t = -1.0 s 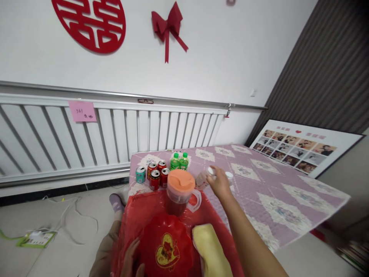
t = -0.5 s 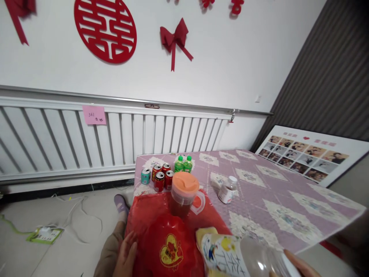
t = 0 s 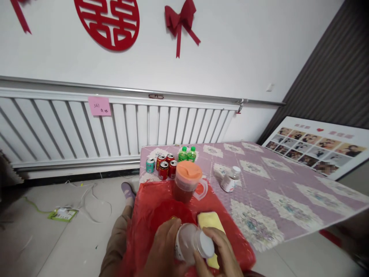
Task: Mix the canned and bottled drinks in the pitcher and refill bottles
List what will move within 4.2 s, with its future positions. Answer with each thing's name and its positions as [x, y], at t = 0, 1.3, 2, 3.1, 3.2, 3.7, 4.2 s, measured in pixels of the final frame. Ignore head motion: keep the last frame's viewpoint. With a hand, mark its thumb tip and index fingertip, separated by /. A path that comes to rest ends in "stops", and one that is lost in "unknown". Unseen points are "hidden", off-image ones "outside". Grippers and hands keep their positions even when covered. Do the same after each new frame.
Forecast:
clear plastic bottle with label: [189, 243] [179, 248] [173, 218] [148, 217] [151, 214] [173, 214] [174, 213]
white bottle cap: [205, 245] [232, 258] [195, 218] [153, 192] stops
left hand: [185, 254]/[179, 224] [180, 269]/[181, 229] [177, 232]/[171, 209] [153, 223]/[141, 205] [156, 221]/[143, 204] [176, 226]/[173, 205] [177, 227]/[173, 205]
right hand: [198, 248]/[200, 230] [230, 263]/[229, 246] [194, 217]/[199, 226] [154, 194]/[154, 191] [163, 198]/[161, 196] [212, 206]/[212, 203] [200, 181]/[198, 187]

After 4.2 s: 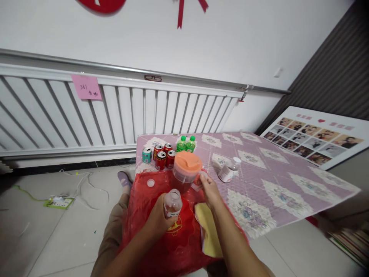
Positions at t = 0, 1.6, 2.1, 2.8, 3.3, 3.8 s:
clear pitcher with orange lid: [186, 172] [223, 208] [218, 205] [211, 202] [206, 203] [207, 203]
right hand: [200, 173]/[198, 179] [250, 193]/[252, 203] unknown

